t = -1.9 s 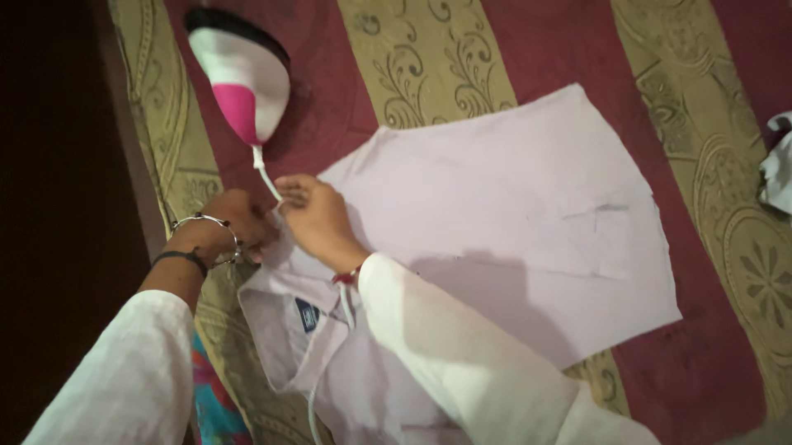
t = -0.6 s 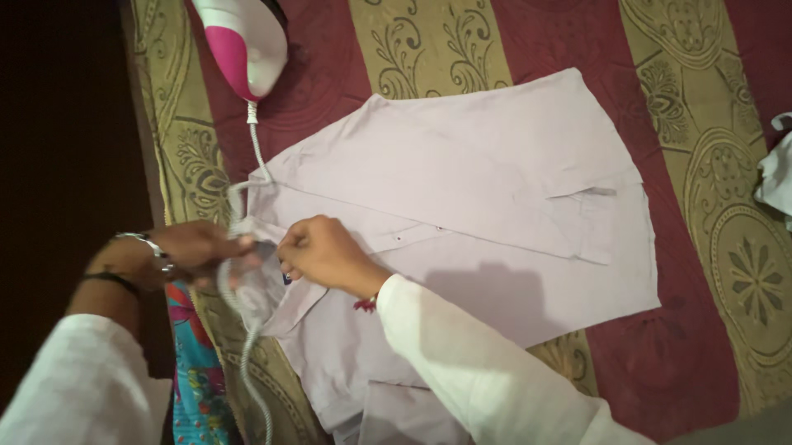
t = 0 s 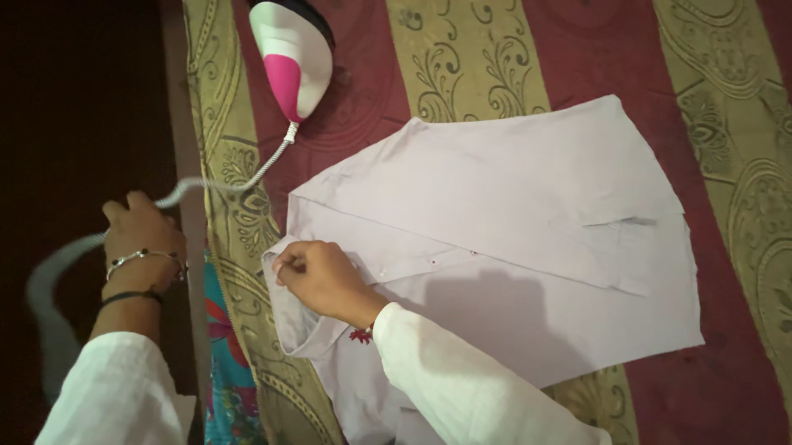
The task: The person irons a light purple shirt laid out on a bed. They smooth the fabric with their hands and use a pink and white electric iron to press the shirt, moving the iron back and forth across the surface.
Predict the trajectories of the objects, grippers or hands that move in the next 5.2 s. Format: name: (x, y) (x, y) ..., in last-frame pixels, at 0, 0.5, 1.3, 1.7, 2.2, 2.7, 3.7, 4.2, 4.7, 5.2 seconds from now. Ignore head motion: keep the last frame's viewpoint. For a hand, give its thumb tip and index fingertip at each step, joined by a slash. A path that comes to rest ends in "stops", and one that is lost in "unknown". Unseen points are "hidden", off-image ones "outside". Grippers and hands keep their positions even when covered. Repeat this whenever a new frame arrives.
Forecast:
light purple shirt: (476, 260) (476, 260) (480, 258) (495, 259) (484, 278) (525, 232) (550, 238) (561, 229) (679, 181) outside
white iron power cord: (155, 206) (224, 233) (275, 314) stops
left hand: (170, 224)/(142, 211) (211, 206)/(191, 198) (302, 257)/(290, 235) (328, 269)/(311, 201) (370, 335)/(358, 315) (444, 275)/(431, 222) (482, 230)/(450, 198) (604, 105)/(589, 111) outside outside
right hand: (280, 271)/(278, 270) (284, 231)/(279, 224) (350, 236)/(316, 200) (365, 224)/(363, 210) (519, 166)/(530, 140) (716, 245)/(719, 205) outside outside outside outside

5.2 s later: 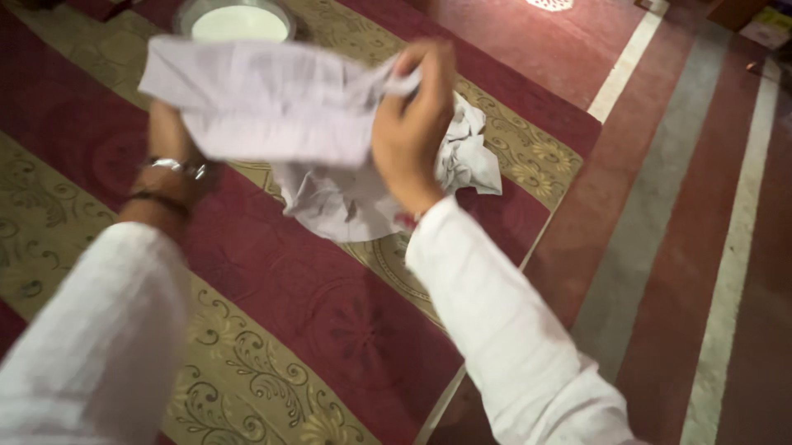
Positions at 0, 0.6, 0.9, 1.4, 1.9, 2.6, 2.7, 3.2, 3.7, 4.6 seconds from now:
light purple shirt: (303, 130) (273, 245) (243, 282) (209, 328) (206, 340) (209, 323) (204, 326) (179, 328) (165, 309) (155, 294)
left hand: (182, 74)/(218, 71) (121, 227)/(111, 213) (47, 299)/(55, 276) (81, 427)/(84, 386) outside outside/(188, 444) (194, 437)/(182, 441) (132, 387)/(177, 379) (90, 368)/(132, 357) (197, 341)/(194, 329)
right hand: (404, 87)/(401, 76) (304, 293)/(300, 275) (255, 359)/(248, 361) outside outside (212, 382)/(197, 383) (199, 393)/(188, 394) (178, 405)/(182, 378) (216, 357)/(190, 333) (179, 311)/(169, 298)

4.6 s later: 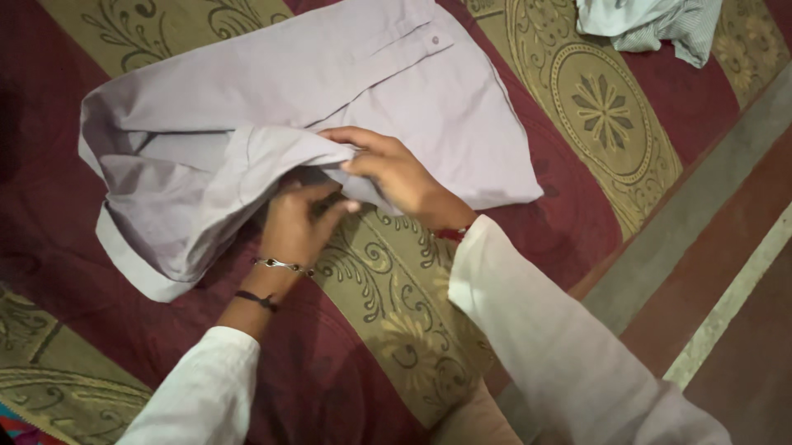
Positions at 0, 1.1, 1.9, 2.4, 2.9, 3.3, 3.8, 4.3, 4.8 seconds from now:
light purple shirt: (303, 130) (272, 142) (270, 189) (318, 172) (333, 148) (367, 186) (376, 185) (413, 183) (425, 185)
left hand: (352, 206)/(337, 188) (242, 174)/(237, 187) (303, 335)/(285, 340) (380, 288)/(362, 269) (354, 230)/(356, 194) (430, 289)/(413, 289) (472, 243)/(462, 215) (522, 267)/(539, 235) (507, 276)/(493, 235)
right hand: (350, 164)/(322, 140) (335, 244)/(339, 213) (360, 262)/(362, 257) (455, 215)/(460, 190) (514, 174)/(498, 170) (562, 177)/(562, 179) (522, 144)/(529, 148) (580, 99)/(587, 77) (545, 253)/(531, 238)

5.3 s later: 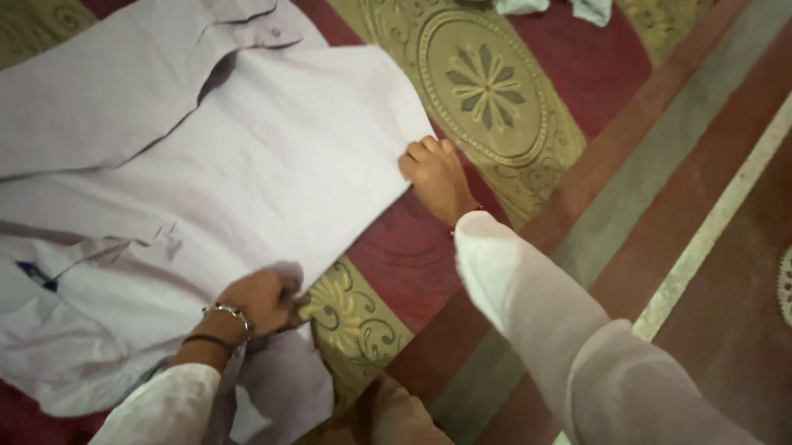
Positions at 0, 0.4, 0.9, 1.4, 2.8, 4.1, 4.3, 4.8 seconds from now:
light purple shirt: (186, 198) (188, 198) (150, 209) (160, 232) (64, 236) (89, 242) (98, 226) (43, 202)
left hand: (301, 298)/(294, 293) (261, 263)/(257, 256) (180, 352)/(169, 339) (42, 378)/(1, 376) outside outside outside outside
right hand: (414, 174)/(409, 174) (322, 232)/(311, 231) (197, 343)/(188, 321) (111, 439)/(87, 395) outside (32, 176)/(16, 134) (55, 180)/(9, 119) outside

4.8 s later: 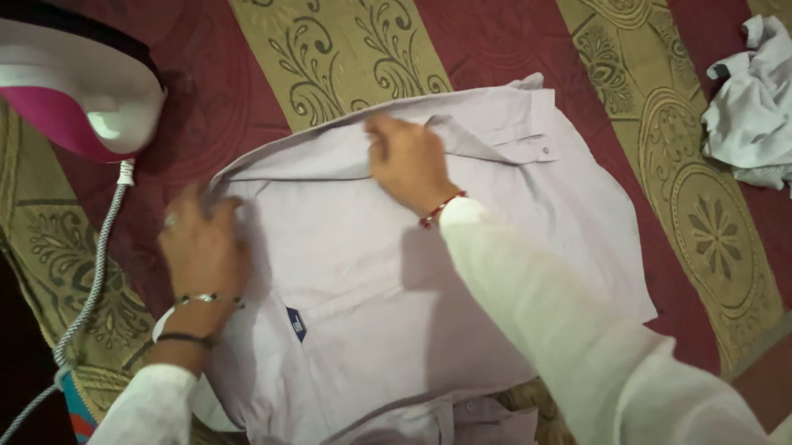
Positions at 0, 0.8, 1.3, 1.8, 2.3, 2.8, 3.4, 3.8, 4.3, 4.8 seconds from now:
light purple shirt: (402, 260) (397, 200) (393, 210) (401, 220) (417, 207) (421, 205) (417, 204) (423, 213) (446, 200) (445, 225)
left hand: (235, 238)/(237, 200) (252, 89)/(229, 56) (307, 127)/(292, 80) (407, 161)/(433, 114) (409, 155)/(441, 111) (408, 170)/(438, 114) (394, 170)/(423, 116) (492, 202)/(488, 181) (497, 203)/(515, 164) (497, 241)/(504, 203)
right hand: (379, 143)/(368, 121) (408, 22)/outside (474, 112)/(483, 68) (543, 72)/(541, 52) (532, 64)/(541, 55) (510, 107)/(523, 75) (579, 168)/(610, 159) (547, 225)/(543, 212) (643, 183)/(639, 183) (610, 256)/(628, 236)

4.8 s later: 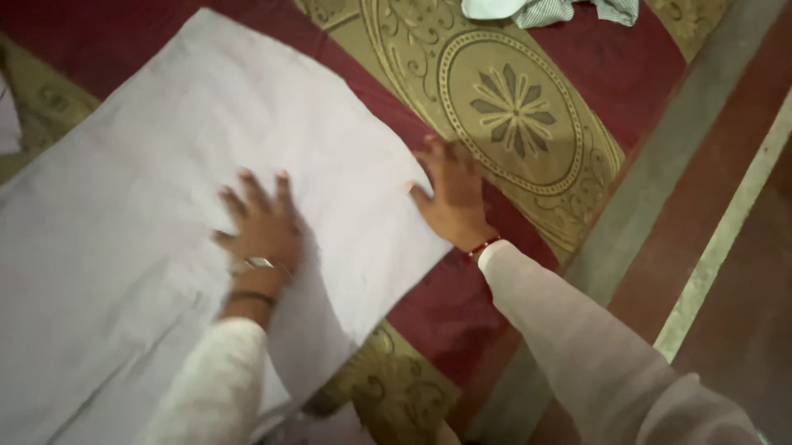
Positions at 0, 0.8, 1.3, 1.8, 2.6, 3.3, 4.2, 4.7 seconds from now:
light purple shirt: (186, 247) (169, 320) (173, 334) (189, 336) (195, 325) (205, 334) (164, 332) (140, 308)
left hand: (292, 222)/(280, 177) (302, 379)/(283, 370) outside outside outside outside (92, 438)/(90, 418) (9, 399)/outside
right hand: (406, 185)/(415, 154) (357, 316)/(346, 309) (295, 437)/(286, 435) outside outside outside (102, 409)/(102, 398) (68, 413)/(27, 420)

